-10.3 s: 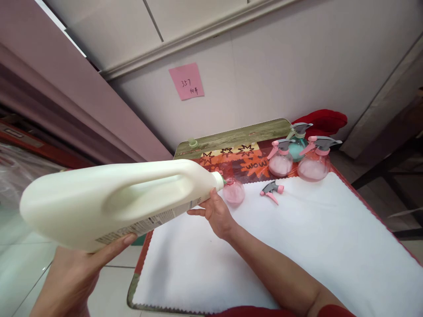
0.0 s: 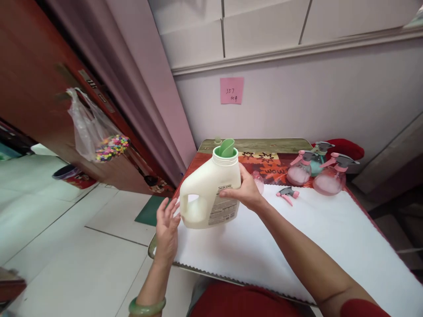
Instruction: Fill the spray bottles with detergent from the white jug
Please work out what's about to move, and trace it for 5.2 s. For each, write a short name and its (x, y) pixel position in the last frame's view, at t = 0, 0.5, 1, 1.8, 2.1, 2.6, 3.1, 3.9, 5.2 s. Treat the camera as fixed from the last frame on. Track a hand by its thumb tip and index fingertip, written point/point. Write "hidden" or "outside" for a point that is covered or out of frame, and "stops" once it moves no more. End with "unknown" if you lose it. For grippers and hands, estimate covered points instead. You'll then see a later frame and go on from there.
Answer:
white detergent jug: (211, 189) (182, 185) (188, 179) stops
pink translucent spray bottle: (258, 183) (258, 183) (258, 183) (258, 183) (258, 183) (254, 181) (248, 196) (241, 199) (254, 217)
pink and grey trigger spray head: (287, 193) (287, 193) (287, 193) (287, 193) (287, 190) (351, 164) (406, 129) (301, 141) (278, 170)
left hand: (181, 212)/(173, 197) (171, 198)/(167, 198) (178, 191)/(173, 193) (198, 212)/(177, 204) (241, 211)/(232, 198) (263, 192)/(249, 176) (249, 203)/(242, 192) (230, 199)/(238, 190) (239, 207)/(273, 228)
right hand: (219, 194)/(225, 167) (250, 185)/(259, 170) (305, 215)/(306, 210) (299, 194)/(302, 191) (289, 195)/(294, 193) (347, 174)/(342, 178) (376, 130)/(353, 129) (278, 146)/(278, 144) (265, 182)/(254, 179)

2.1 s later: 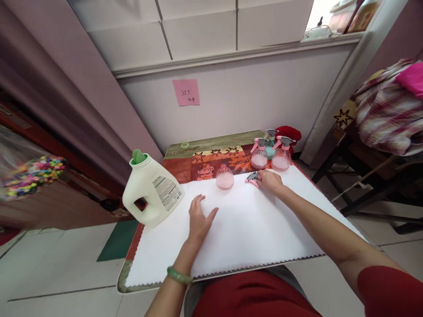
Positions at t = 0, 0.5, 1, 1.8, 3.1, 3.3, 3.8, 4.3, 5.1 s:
pink translucent spray bottle: (225, 179) (224, 177) (220, 191) (213, 196) (225, 208) (225, 207) (216, 202) (216, 197) (219, 199)
pink and grey trigger spray head: (253, 177) (286, 143) (299, 109) (244, 131) (233, 159) (234, 157) (237, 154) (242, 152) (231, 153)
left hand: (215, 208)/(205, 198) (233, 184)/(218, 173) (220, 197)/(213, 189) (201, 198)/(210, 188) (210, 202)/(242, 211) (213, 202)/(241, 209) (222, 209)/(203, 197) (192, 213)/(217, 192) (230, 211)/(205, 196)
right hand: (255, 181)/(259, 178) (284, 151)/(283, 155) (281, 111)/(273, 114) (227, 137)/(229, 136) (223, 170)/(214, 171) (225, 167)/(215, 171) (225, 163)/(219, 169) (231, 163)/(226, 166) (227, 164)/(222, 169)

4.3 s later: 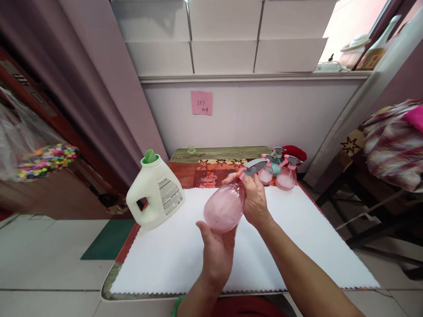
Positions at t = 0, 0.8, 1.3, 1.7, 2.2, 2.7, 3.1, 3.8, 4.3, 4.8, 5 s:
pink translucent spray bottle: (224, 208) (225, 210) (227, 212) (219, 210) (216, 221) (218, 211) (223, 201) (280, 184) (278, 189) stops
pink and grey trigger spray head: (255, 166) (243, 165) (251, 168) (247, 172) (236, 170) (223, 176) (227, 170) (288, 170) (284, 172) stops
left hand: (198, 220)/(224, 202) (234, 225)/(212, 205) (205, 205)/(227, 203) (233, 223)/(208, 202) (198, 211)/(228, 211) (203, 206)/(214, 196) (208, 202)/(223, 196) (233, 220)/(231, 218) (232, 218)/(230, 215) (224, 215)/(220, 199) (242, 227)/(234, 204)
right hand: (243, 176)/(237, 178) (238, 176)/(232, 180) (243, 179)/(236, 182) (234, 177)/(228, 179) (229, 184)/(217, 190) (214, 200)/(221, 181) (214, 213)/(227, 190) (271, 187)/(288, 179) (269, 202)/(280, 193) (227, 215)/(220, 197) (241, 198)/(227, 189)

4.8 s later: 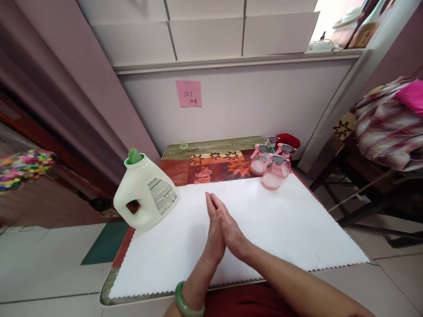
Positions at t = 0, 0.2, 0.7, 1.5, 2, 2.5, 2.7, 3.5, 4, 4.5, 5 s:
left hand: (219, 211)/(215, 195) (237, 222)/(228, 199) (226, 211)/(225, 219) (227, 215)/(217, 201) (226, 219)/(215, 207) (222, 225)/(220, 220) (223, 227)/(221, 223) (224, 227)/(223, 224) (223, 226)/(222, 223) (221, 199)/(207, 174) (206, 178)/(202, 152)
right hand: (221, 212)/(213, 193) (235, 192)/(220, 184) (226, 201)/(229, 206) (227, 205)/(230, 211) (228, 198)/(229, 206) (229, 206)/(232, 212) (230, 209)/(234, 215) (231, 206)/(235, 212) (230, 202)/(233, 209) (227, 190)/(230, 165) (232, 169)/(227, 144)

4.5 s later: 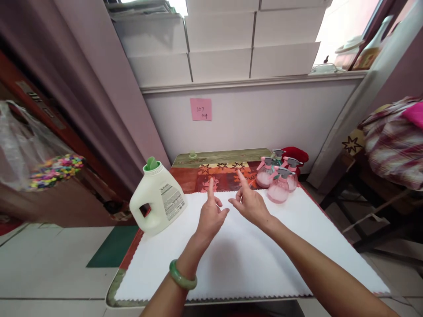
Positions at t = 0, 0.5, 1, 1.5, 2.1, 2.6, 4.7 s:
white detergent jug: (158, 198) (158, 198) (158, 198) (162, 196) (199, 165) (208, 183) (203, 187)
pink translucent spray bottle: (278, 191) (278, 191) (278, 191) (278, 191) (278, 191) (278, 191) (249, 247)
pink and grey trigger spray head: (283, 173) (283, 173) (283, 173) (283, 173) (283, 173) (283, 173) (241, 197)
left hand: (227, 208)/(214, 182) (214, 187)/(211, 162) (217, 190)/(211, 167) (153, 206)/(144, 205) (213, 185)/(212, 183) (231, 195)/(228, 194) (240, 207)/(254, 205)
right hand: (233, 199)/(236, 175) (238, 180)/(235, 156) (235, 187)/(239, 165) (243, 207)/(244, 203) (242, 210)/(242, 207) (242, 209)/(241, 208) (267, 228)/(233, 228)

